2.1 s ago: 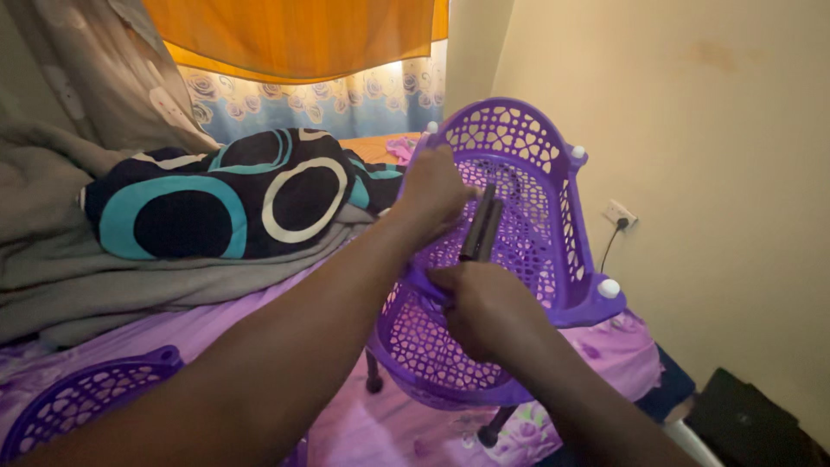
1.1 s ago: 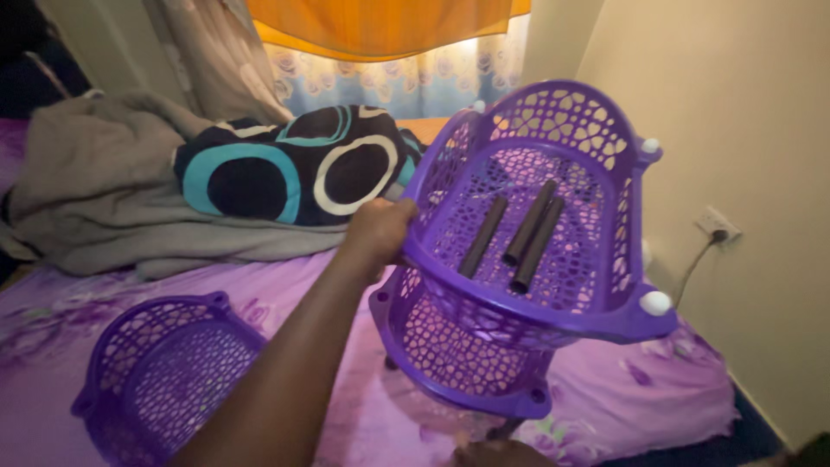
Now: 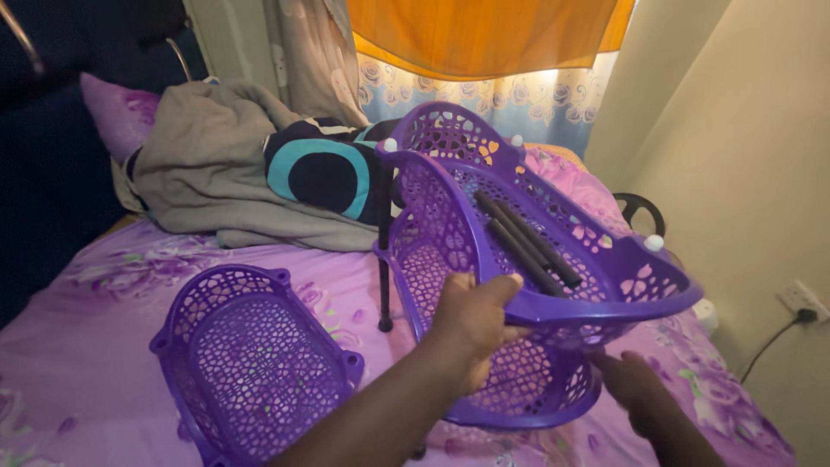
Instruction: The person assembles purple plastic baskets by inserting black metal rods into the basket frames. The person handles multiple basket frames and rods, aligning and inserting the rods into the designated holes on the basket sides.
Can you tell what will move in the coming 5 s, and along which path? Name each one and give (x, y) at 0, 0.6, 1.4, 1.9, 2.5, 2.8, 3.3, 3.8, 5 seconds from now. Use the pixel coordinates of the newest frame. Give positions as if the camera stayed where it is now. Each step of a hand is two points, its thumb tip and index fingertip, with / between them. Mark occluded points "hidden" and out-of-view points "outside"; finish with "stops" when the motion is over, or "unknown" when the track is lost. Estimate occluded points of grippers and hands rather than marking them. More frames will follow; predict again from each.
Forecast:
purple basket with white caps: (525, 233) (528, 220) (569, 209) (555, 259) (521, 297) (513, 290) (505, 294) (517, 272) (536, 275)
purple perforated basket: (486, 344) (456, 307) (456, 307) (456, 307) (456, 307) (456, 307) (456, 307) (426, 319) (507, 331)
black rod: (385, 208) (385, 208) (385, 208) (374, 210) (379, 215) (375, 217) (369, 211) (364, 220) (523, 286)
left hand: (514, 277)/(507, 279) (505, 262)/(498, 260) (553, 260)/(536, 265) (385, 192)/(360, 171) (393, 194)/(381, 181) (391, 188)/(370, 179) (383, 196)/(384, 186) (381, 209)/(380, 201) (484, 263)/(466, 245)
right hand: (594, 353)/(596, 360) (688, 283)/(577, 284) (672, 278)/(651, 268) (649, 349)/(642, 336) (608, 375)/(602, 375) (593, 367)/(587, 369) (570, 433)/(611, 414) (577, 381)/(567, 383) (601, 373)/(588, 376)

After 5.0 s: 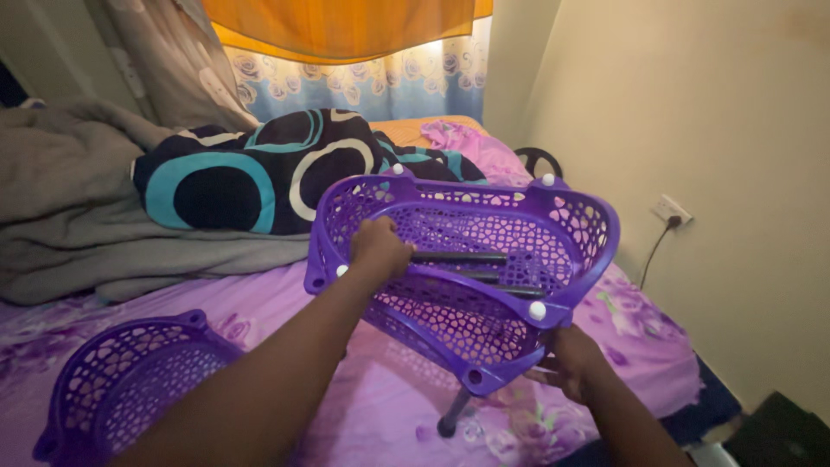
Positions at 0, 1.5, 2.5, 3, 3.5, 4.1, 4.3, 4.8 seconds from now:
purple basket with white caps: (467, 244) (609, 180) (546, 310) (551, 320) stops
purple perforated basket: (447, 324) (467, 295) (377, 276) (347, 268) (399, 270) (369, 339) (366, 382) (355, 395)
black leg rod: hidden hidden (528, 319) (528, 319) (528, 319) (528, 319) (528, 319) (427, 366)
black rod foot cap: hidden hidden (546, 357) (546, 357) (546, 357) (546, 357) (546, 357) (525, 331)
left hand: (414, 243)/(393, 228) (433, 336)/(427, 335) (289, 320)/(297, 319) (263, 331)/(278, 321) (329, 333)/(346, 320) (329, 290)/(360, 305) (370, 303)/(375, 321) (332, 377)/(324, 381)
right hand: (541, 320)/(531, 325) (680, 243)/(662, 238) (535, 384)/(554, 378) (535, 347)/(512, 356) (433, 342)/(449, 266) (392, 381)/(400, 327) (383, 418)/(395, 359) (509, 296)/(497, 305)

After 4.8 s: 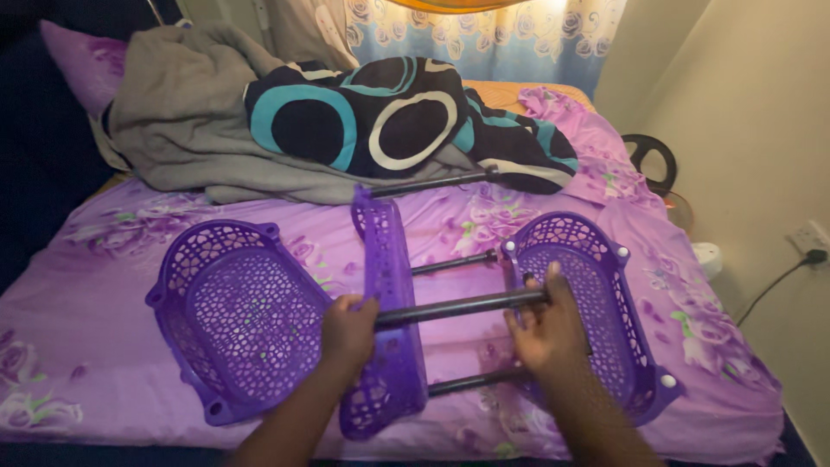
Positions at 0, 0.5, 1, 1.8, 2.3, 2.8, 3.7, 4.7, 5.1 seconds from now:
purple perforated basket: (386, 311) (395, 322) (437, 291) (461, 308) (468, 322) (434, 306) (441, 302) (453, 320) (447, 331)
black leg rod: (454, 309) (442, 326) (442, 326) (498, 281) (533, 280) (651, 307) hidden hidden (606, 381)
black leg rod: (473, 381) (473, 381) (473, 381) (473, 381) (473, 381) (473, 381) (473, 381) (549, 301) (520, 319)
black rod foot cap: (551, 296) (589, 304) (608, 392) hidden hidden hidden hidden hidden hidden
left hand: (374, 301)/(367, 303) (373, 324)/(371, 324) (400, 282)/(404, 288) (427, 289)/(431, 299) (411, 299)/(431, 314) (384, 277)/(394, 289) (377, 283)/(387, 288) (350, 313)/(355, 337) (456, 412)/(426, 364)
right hand: (555, 273)/(541, 281) (586, 281)/(589, 287) (583, 386)/(597, 387) (562, 264)/(544, 266) (583, 221)/(580, 254) (677, 297)/(657, 291) (624, 339)/(593, 346) (554, 266)/(545, 278) (507, 298)/(508, 312)

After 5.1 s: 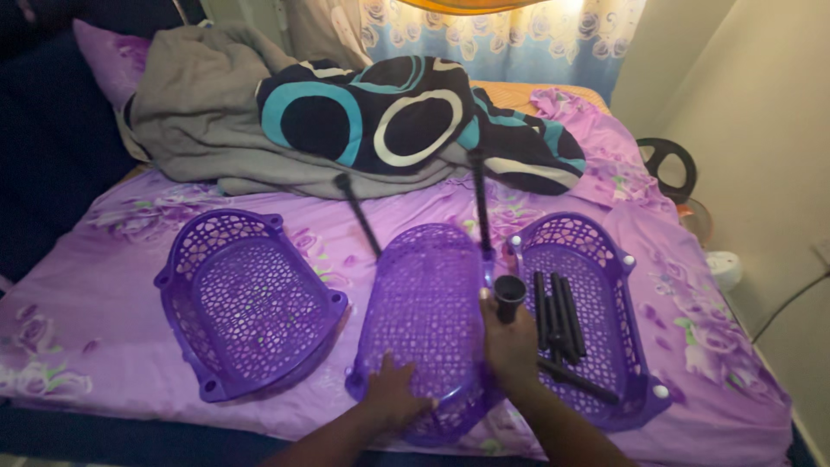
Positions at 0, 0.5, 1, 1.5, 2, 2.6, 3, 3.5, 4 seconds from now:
purple perforated basket: (425, 324) (417, 309) (419, 293) (400, 263) (411, 266) (404, 300) (412, 316) (419, 313) (419, 313)
black leg rod: (506, 318) (501, 304) (504, 281) (477, 255) (503, 259) (483, 299) (478, 309) (519, 313) (445, 361)
black rod foot cap: (510, 291) (510, 291) (510, 291) (510, 291) (510, 291) (512, 211) (525, 220) (566, 268) (565, 348)
left hand: (436, 408)/(410, 360) (412, 413)/(423, 347) (377, 342)/(352, 348) (380, 253)/(298, 270) (393, 267)/(318, 276) (371, 337)/(346, 348) (402, 326)/(395, 336) (503, 330)/(494, 349) (453, 336)/(459, 353)
right hand: (484, 293)/(486, 308) (479, 284)/(479, 306) (494, 256)/(495, 274) (497, 214)/(493, 234) (505, 225)/(511, 250) (508, 248)/(483, 258) (515, 256)/(498, 259) (543, 235)/(541, 257) (565, 328)/(559, 329)

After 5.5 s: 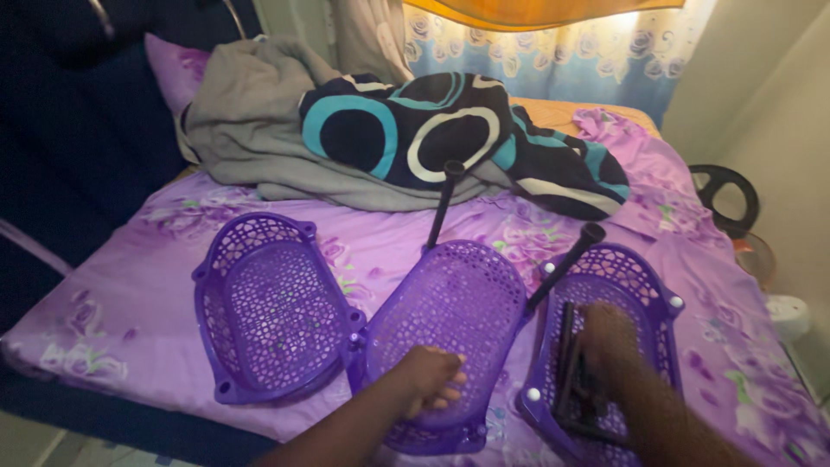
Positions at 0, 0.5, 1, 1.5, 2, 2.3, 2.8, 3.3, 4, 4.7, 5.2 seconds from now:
purple perforated basket: (445, 337) (445, 341) (489, 326) (460, 325) (467, 337) (473, 340) (477, 338) (473, 330) stops
black leg rod: (560, 270) (552, 269) (565, 210) (549, 282) (581, 374) (584, 360) (588, 367) (573, 382) (601, 328) (633, 331) (527, 355)
black rod foot cap: (591, 233) (591, 233) (591, 233) (591, 233) (591, 233) (591, 233) (591, 233) (591, 233) (678, 244) (722, 304) (637, 407)
left hand: (463, 360)/(461, 368) (449, 350)/(448, 360) (467, 386)/(436, 331) (467, 377)/(463, 348) (529, 416)/(526, 364) (511, 409)/(527, 360) (504, 397)/(528, 358) (502, 398)/(523, 364) (516, 396)/(512, 369) (598, 372)/(569, 367) (552, 340)/(546, 357)
right hand: (589, 322)/(590, 309) (565, 225)/(567, 227) (531, 183)/(549, 161) (528, 251)/(557, 245) (560, 319)/(558, 346) (561, 311)/(559, 335) (554, 328)/(567, 343) (550, 337)/(548, 356) (607, 266)/(611, 294) (695, 264)/(691, 292) (642, 380)/(640, 383)

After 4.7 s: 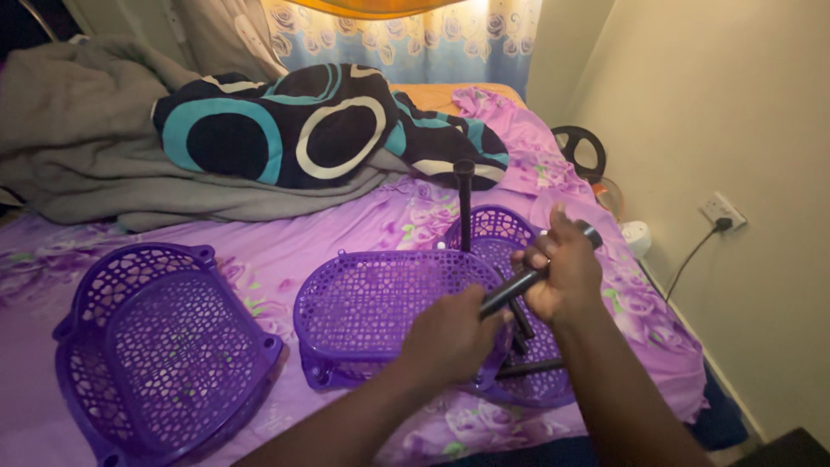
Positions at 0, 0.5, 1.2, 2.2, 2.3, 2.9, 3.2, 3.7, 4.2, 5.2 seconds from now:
purple perforated basket: (396, 315) (396, 315) (396, 315) (411, 317) (416, 319) (417, 319) (423, 334) (408, 327) (380, 336) (383, 322)
black leg rod: (529, 278) (450, 324) (472, 327) hidden hidden hidden hidden hidden hidden hidden
black leg rod: (466, 208) (466, 208) (466, 208) (466, 208) (466, 208) (461, 204) (440, 236) (427, 238) (442, 306) (494, 285)
black rod foot cap: (587, 239) (545, 340) hidden hidden hidden hidden hidden hidden hidden hidden
left hand: (509, 321)/(486, 324) (468, 303)/(467, 321) (482, 311)/(474, 318) (468, 319)/(466, 332) (458, 317)/(457, 332) (437, 326)/(431, 328) (480, 300)/(441, 260) (508, 333)/(480, 267) (438, 389)/(443, 316) (477, 320)/(464, 336)
right hand: (564, 208)/(565, 232) (545, 315)/(544, 319) (498, 338)/(472, 349) (517, 259)/(510, 241) (480, 213)/(492, 200) (444, 209)/(447, 190) (421, 225)/(429, 213) (414, 219)/(424, 221) (409, 280)/(421, 283) (508, 232)/(496, 257)

